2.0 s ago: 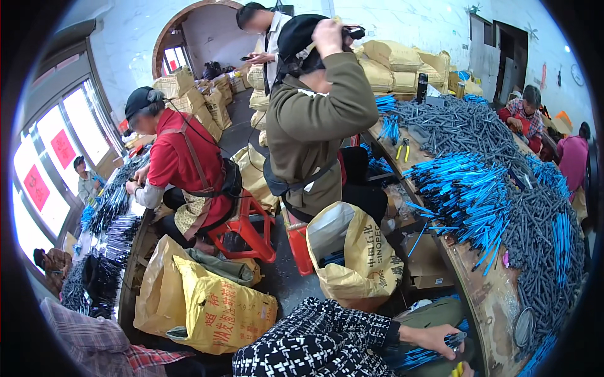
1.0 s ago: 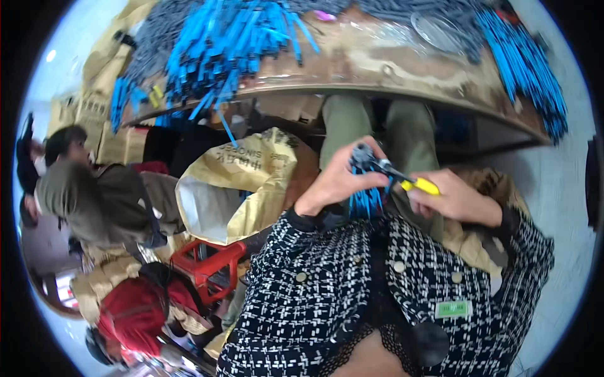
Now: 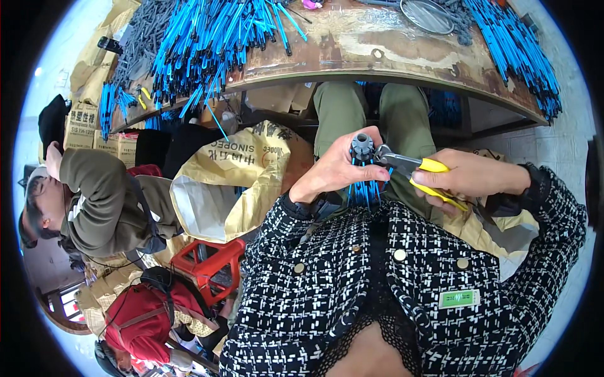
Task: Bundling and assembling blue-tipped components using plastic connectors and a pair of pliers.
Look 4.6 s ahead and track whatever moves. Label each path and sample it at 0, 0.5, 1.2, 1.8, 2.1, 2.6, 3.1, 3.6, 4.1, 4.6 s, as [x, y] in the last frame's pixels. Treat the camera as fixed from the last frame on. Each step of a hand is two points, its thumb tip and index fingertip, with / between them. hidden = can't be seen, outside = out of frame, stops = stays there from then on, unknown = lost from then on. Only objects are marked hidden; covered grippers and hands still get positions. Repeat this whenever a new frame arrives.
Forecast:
bundle of blue ribs with gray connector: [364, 173] [361, 170] [358, 153] [378, 129] [411, 147] [378, 174] [374, 195] [374, 199] [379, 198] [385, 176]
yellow-handled pliers: [421, 172] [410, 159] [413, 111] [463, 60] stops
left hand: [389, 179]/[380, 159] [388, 163]/[376, 147] [364, 118]/[359, 108] [301, 91]/[321, 91] [325, 128]/[323, 116] [360, 178]/[359, 155] [366, 199]/[367, 186] [367, 192]/[366, 183] [370, 190]/[371, 196] [381, 193]/[378, 179]
right hand: [414, 181]/[431, 195] [409, 181]/[422, 165] [412, 130]/[424, 107] [382, 150]/[379, 72] [394, 174]/[393, 121] [371, 189]/[366, 161] [381, 206]/[377, 158] [379, 196]/[379, 188] [393, 207]/[385, 202] [394, 176]/[386, 173]

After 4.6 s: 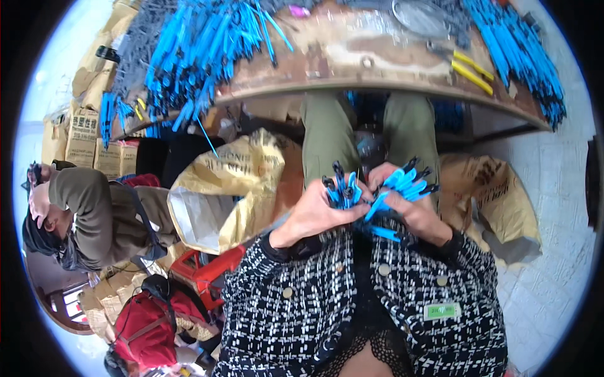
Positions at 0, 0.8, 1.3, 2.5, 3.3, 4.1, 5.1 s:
bundle of blue ribs with gray connector: [373, 195] [342, 168] [353, 179] [378, 211] [363, 185] [369, 227] [368, 202]
short thin metal wire: hidden hidden hidden [374, 191] [355, 172] hidden hidden
left hand: [368, 212]/[366, 197] [328, 174]/[339, 165] [348, 185]/[352, 178] [373, 222]/[369, 201] [363, 203]/[360, 181] [354, 230]/[359, 219] [357, 194]/[365, 187]
right hand: [381, 196]/[375, 191] [398, 15]/[387, 11] [398, 22]/[386, 19] [386, 199]/[382, 193] [369, 195]/[372, 168] [373, 239]/[378, 219] [368, 208]/[370, 169]

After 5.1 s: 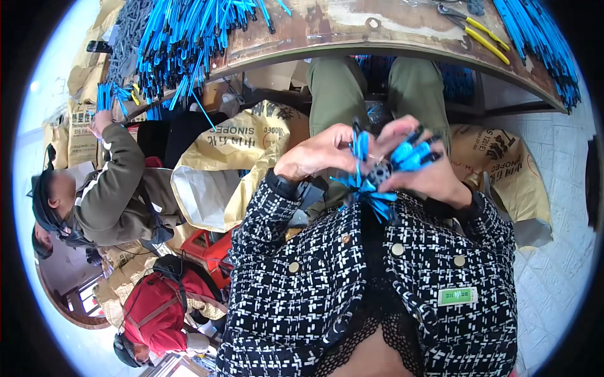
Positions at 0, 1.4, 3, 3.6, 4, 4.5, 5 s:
bundle of blue ribs with gray connector: [380, 172] [388, 140] [370, 143] [370, 160] [374, 157] [378, 167] [372, 166]
yellow-handled pliers: [477, 30] [477, 30] [474, 107] [419, 169] [419, 167] [421, 177] [419, 188]
short thin metal wire: hidden hidden [381, 143] [378, 163] [385, 158] hidden hidden
left hand: [368, 163]/[376, 155] [381, 147]/[371, 133] [389, 152]/[385, 138] [389, 184]/[390, 150] [394, 184]/[393, 147] [395, 197]/[390, 157] [386, 193]/[384, 154]
right hand: [380, 179]/[382, 135] [451, 110]/[410, 103] [469, 120]/[456, 112] [442, 174]/[419, 148] [437, 170]/[414, 144] [445, 202]/[423, 171] [428, 213]/[421, 177]

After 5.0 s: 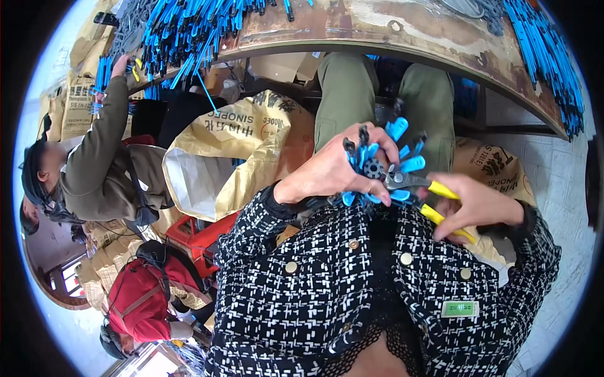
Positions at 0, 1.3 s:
bundle of blue ribs with gray connector: [379, 168] [371, 158]
yellow-handled pliers: [427, 195] [416, 172]
left hand: [391, 197]/[392, 157] [377, 188]/[376, 157]
right hand: [430, 221]/[425, 185] [424, 176]/[439, 191]

